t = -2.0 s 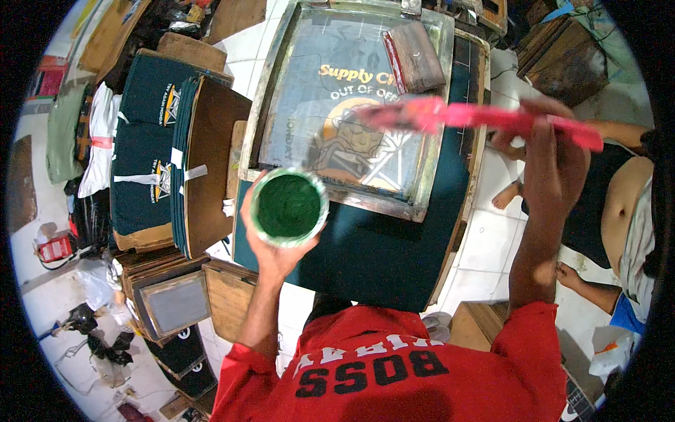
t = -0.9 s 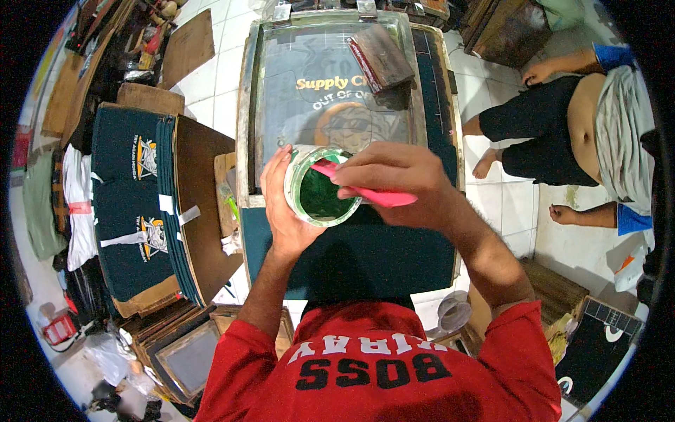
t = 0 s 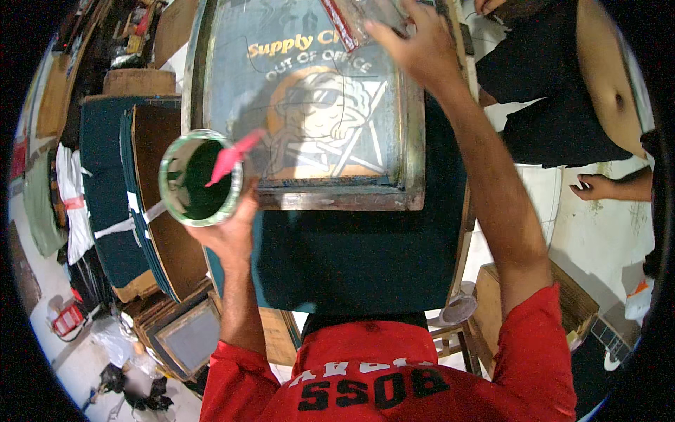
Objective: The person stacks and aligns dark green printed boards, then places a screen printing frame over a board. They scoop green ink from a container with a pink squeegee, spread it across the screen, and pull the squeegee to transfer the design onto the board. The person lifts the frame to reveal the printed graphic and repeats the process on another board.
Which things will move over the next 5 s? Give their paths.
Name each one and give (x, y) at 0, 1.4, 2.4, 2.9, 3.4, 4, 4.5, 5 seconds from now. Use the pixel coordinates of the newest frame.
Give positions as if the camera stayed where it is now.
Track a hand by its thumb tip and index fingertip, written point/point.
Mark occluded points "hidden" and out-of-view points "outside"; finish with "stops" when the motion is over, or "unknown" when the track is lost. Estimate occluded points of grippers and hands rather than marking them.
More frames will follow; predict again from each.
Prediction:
green ink container: (205, 177) (251, 151) (248, 137) (264, 114) (205, 142) (145, 191) (149, 195) (165, 163)
pink long-handled spatula: (232, 156) (288, 130) (311, 117) (344, 108) (378, 109) (339, 140) (377, 148) (429, 179)
left hand: (251, 184)/(183, 166) (277, 157)/(199, 129) (265, 140)/(196, 109) (288, 129)/(212, 95) (246, 152)/(166, 146) (180, 181)/(138, 180) (182, 186)/(145, 183) (199, 162)/(160, 150)
right hand: (374, 39)/outside (286, 120)/(282, 115) (329, 101)/(319, 99) (380, 86)/(361, 88) (470, 106)/(442, 98) (376, 122)/(368, 120) (421, 143)/(412, 136) (449, 195)/(449, 180)

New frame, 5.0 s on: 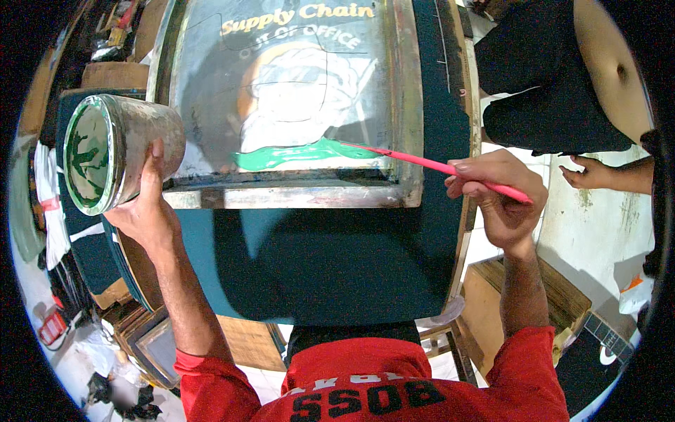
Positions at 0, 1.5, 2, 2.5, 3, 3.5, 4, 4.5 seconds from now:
green ink container: (119, 151) (151, 135) (166, 111) (169, 124) (249, 137) (312, 116) (274, 361) (325, 216)
pink long-handled spatula: (430, 165) (397, 162) (361, 156) (393, 150) (415, 137) (389, 101) (283, 343) (334, 200)
left hand: (156, 149)/(116, 137) (208, 149)/(163, 125) (223, 134)/(173, 105) (219, 157)/(160, 111) (238, 180)/(225, 93) (328, 169)/(255, 82) (299, 375)/(249, 342) (369, 336)/(351, 330)
right hand: (455, 184)/(456, 166) (438, 175)/(432, 163) (390, 172)/(387, 156) (433, 159)/(426, 146) (468, 140)/(455, 132) (395, 164)/(421, 24) (295, 367)/(264, 341) (322, 228)/(323, 208)

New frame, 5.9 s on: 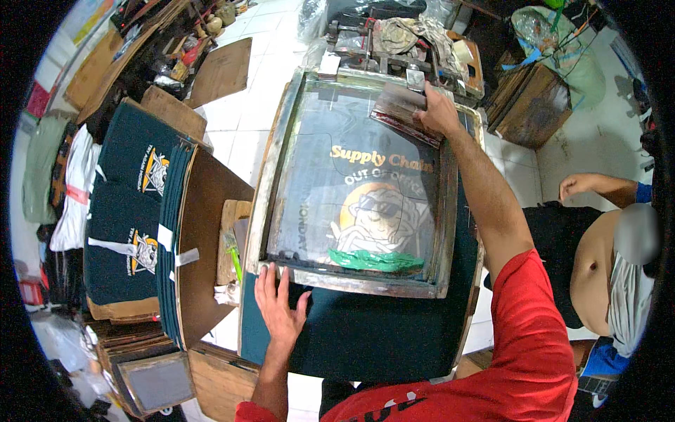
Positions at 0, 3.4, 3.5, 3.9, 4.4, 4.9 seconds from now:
wooden squeegee: (407, 114) hidden hidden (428, 235) (513, 161) (531, 136)
screen printing frame: (356, 179) hidden hidden (371, 173) (383, 167) (394, 162)
left hand: (305, 294)/(284, 270) (434, 290)/(442, 262) (382, 245)/(373, 215) (254, 250)/(280, 240) (344, 250)/(344, 227) (369, 265)/(375, 249)

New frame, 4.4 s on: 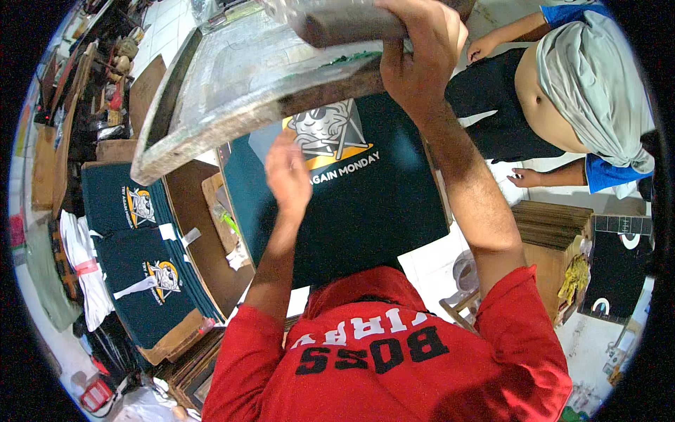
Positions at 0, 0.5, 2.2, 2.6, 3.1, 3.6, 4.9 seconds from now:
wooden squeegee: (353, 19) outside (334, 154) (330, 157) (326, 122) (330, 120) (332, 138)
screen printing frame: (280, 74) (280, 67) (298, 111) stops
left hand: (291, 150)/(285, 136) (331, 165)/(330, 150) (308, 192)/(253, 182) (290, 197)/(245, 182) (301, 197)/(250, 184) (308, 197)/(255, 185) unknown
right hand: (393, 30)/(385, 7) outside (331, 154)/(330, 150) (320, 151)/(317, 149) (319, 117)/(315, 112) (324, 116)/(321, 112) (334, 136)/(327, 129)

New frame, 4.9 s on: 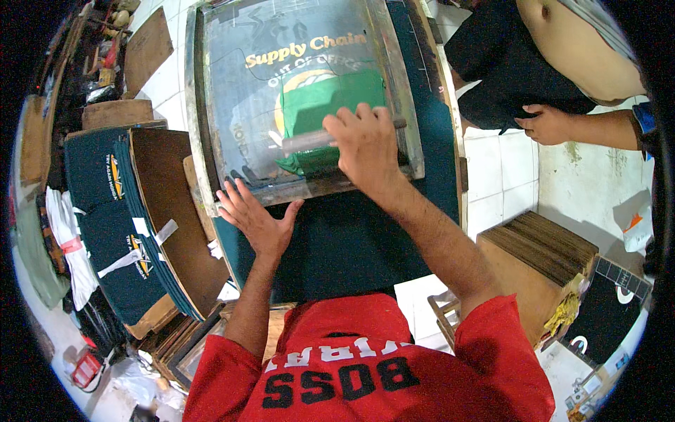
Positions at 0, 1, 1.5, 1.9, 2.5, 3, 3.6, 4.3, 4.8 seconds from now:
wooden squeegee: (340, 135) (348, 166) (347, 166) (348, 170) (326, 79) hidden hidden hidden hidden
screen printing frame: (301, 87) (301, 87) (301, 87) (301, 81) (277, 32) outside outside hidden hidden
right hand: (342, 132)/(335, 123) (343, 168)/(340, 161) (351, 174)/(337, 158) (352, 177)/(340, 161) (282, 124)/(332, 24) unknown

